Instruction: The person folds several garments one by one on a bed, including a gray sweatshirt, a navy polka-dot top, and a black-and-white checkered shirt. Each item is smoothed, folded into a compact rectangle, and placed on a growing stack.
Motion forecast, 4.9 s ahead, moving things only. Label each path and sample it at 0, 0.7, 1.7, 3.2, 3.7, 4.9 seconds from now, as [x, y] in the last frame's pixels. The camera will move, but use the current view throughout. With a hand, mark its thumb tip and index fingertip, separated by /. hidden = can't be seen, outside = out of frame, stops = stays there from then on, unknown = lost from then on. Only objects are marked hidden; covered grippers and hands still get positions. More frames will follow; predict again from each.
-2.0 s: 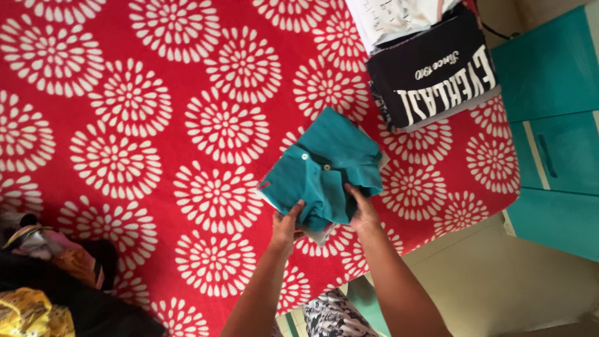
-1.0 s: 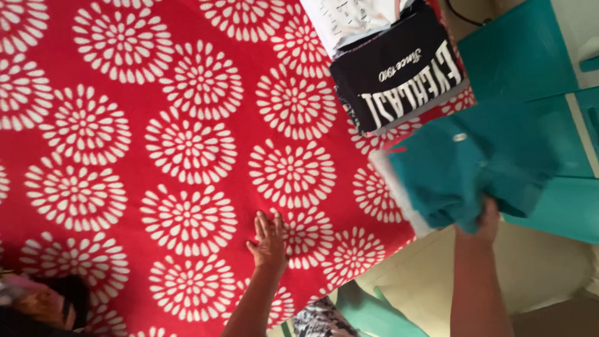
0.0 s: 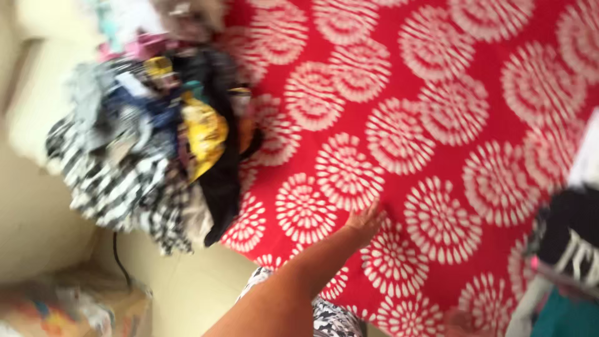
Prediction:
gray sweatpants: [98, 112] [98, 112] [43, 137] [81, 162] [130, 31] [374, 121]
black-and-white checkered shirt: [122, 192] [122, 192] [122, 192] [122, 192] [122, 192] [189, 206]
left hand: [362, 231]/[380, 215] [163, 183]/[158, 161] [146, 174]/[139, 164] outside outside [166, 183]/[182, 177]
right hand: [465, 250]/[462, 242] [281, 205]/[278, 199] [120, 193]/[93, 148] [289, 174]/[279, 173] outside [392, 104]/[396, 102]

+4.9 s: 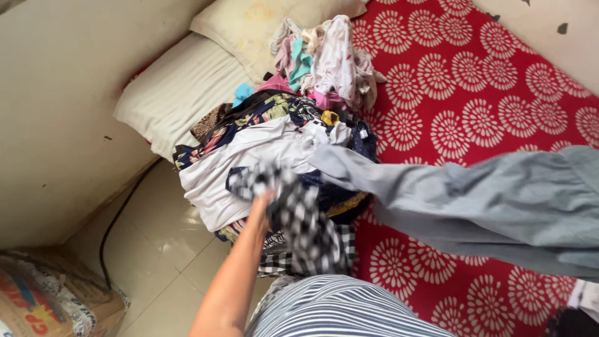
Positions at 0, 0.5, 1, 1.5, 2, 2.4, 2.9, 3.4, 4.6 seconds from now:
gray sweatpants: [487, 201] [420, 220] [388, 215] [349, 196] [351, 211] [349, 212] [356, 213] [370, 215] [355, 212]
black-and-white checkered shirt: [295, 213] [306, 141] stops
left hand: [270, 189]/[278, 190] [386, 173]/[379, 134] [393, 177]/[397, 179] [338, 151]/[347, 153] [362, 189]/[369, 180] [365, 195]/[376, 189] [350, 153]/[376, 171] [370, 194]/[374, 202] [362, 208]/[365, 196]
right hand: [488, 196]/[489, 196] [466, 207]/[481, 208] [434, 194]/[428, 169] [358, 213]/[363, 189] [387, 194]/[381, 184] [357, 224]/[358, 205] [395, 193]/[380, 184] [412, 198]/[397, 183] [376, 213]/[369, 191]

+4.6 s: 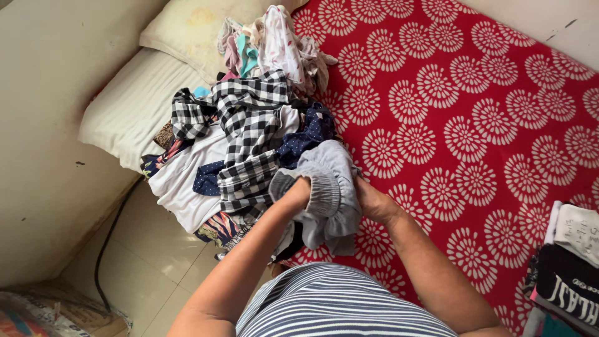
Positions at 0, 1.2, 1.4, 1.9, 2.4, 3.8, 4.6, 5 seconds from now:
gray sweatpants: [328, 192] [330, 203] [339, 209] [352, 211] [452, 147] [341, 181] [312, 186] [314, 191]
left hand: [333, 187]/[336, 176] [336, 180]/[340, 173] [337, 196]/[349, 185] [344, 195]/[348, 187] [312, 113]/[305, 104] [346, 153]/[352, 115] [263, 173]/[297, 176] [307, 162]/[305, 159]
right hand: [344, 187]/[335, 169] [356, 199]/[351, 193] [365, 180]/[365, 162] [392, 188]/[386, 176] [560, 110]/[568, 107] [354, 185]/[377, 144] [370, 156]/[368, 144] [372, 199]/[368, 193]

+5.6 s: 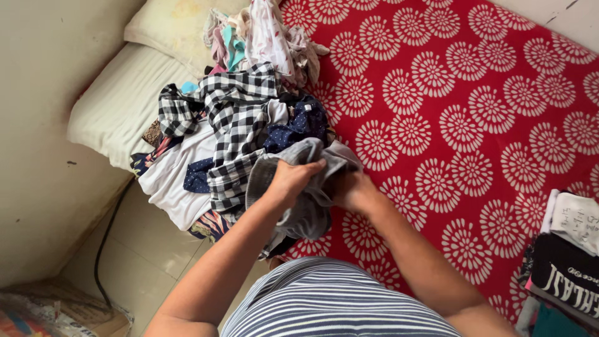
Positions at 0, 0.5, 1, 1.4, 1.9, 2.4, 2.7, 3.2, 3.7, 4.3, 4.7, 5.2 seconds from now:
gray sweatpants: [304, 187] [306, 175] [326, 187] [350, 179] [348, 184] [347, 190] [335, 197] [339, 193] [346, 192] [348, 197] [344, 195] [340, 194]
left hand: [325, 162]/[320, 151] [276, 134]/[300, 147] [325, 182]/[331, 165] [338, 174]/[338, 173] [309, 155]/[314, 157] [330, 190]/[323, 191] [335, 169]/[333, 173] [319, 195]/[315, 182] [331, 179]/[334, 177] [338, 184]/[334, 182] [334, 182]/[333, 178] [324, 167]/[322, 165]
right hand: [332, 192]/[329, 184] [334, 166]/[333, 154] [351, 165]/[336, 138] [393, 134]/[359, 138] [376, 165]/[366, 155] [373, 158]/[365, 150] [337, 199]/[337, 155] [355, 177]/[345, 154] [372, 156]/[354, 158] [374, 159]/[357, 161] [364, 173]/[350, 168] [357, 173]/[349, 166]

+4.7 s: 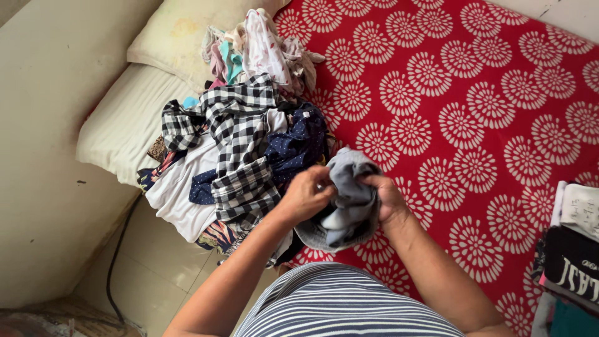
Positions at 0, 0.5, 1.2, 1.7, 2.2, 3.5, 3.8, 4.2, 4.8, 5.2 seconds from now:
gray sweatpants: [344, 198] [340, 197] [339, 204] [345, 207] [338, 210] [331, 190] [337, 207] [321, 210] [381, 170] [359, 168]
left hand: [333, 186]/[332, 182] [322, 171]/[320, 169] [330, 176]/[331, 175] [317, 172]/[316, 170] [326, 201]/[327, 199] [235, 195]/[236, 191] [322, 206]/[325, 186] [331, 192]/[329, 193] [316, 192]/[305, 183] [290, 132]/[279, 126]
right hand: [363, 176]/[349, 172] [356, 176]/[348, 169] [350, 189]/[342, 152] [378, 181]/[351, 156] [351, 189]/[326, 163] [383, 133]/[367, 150] [330, 167]/[341, 186] [336, 169]/[326, 149] [474, 104]/[468, 87] [478, 161]/[460, 139]

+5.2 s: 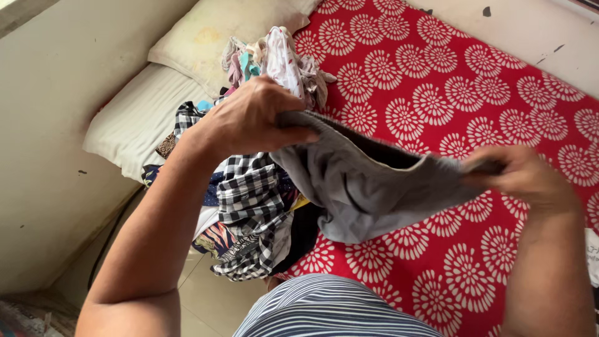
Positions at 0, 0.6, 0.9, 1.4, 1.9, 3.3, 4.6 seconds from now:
gray sweatpants: [365, 178] [371, 179] [445, 183] [423, 165] [375, 170] [391, 188] [375, 177]
left hand: [306, 135]/[296, 129] [326, 115]/[316, 116] [353, 170]/[343, 165] [352, 115]/[338, 106] [360, 125]/[346, 105] [424, 155]/[437, 138] [363, 215]/[346, 176]
right hand: [475, 183]/[459, 162] [462, 191]/[459, 176] [530, 161]/[536, 151] [490, 171]/[497, 155] [494, 184]/[489, 170] [440, 158]/[439, 132] [395, 157]/[391, 156]

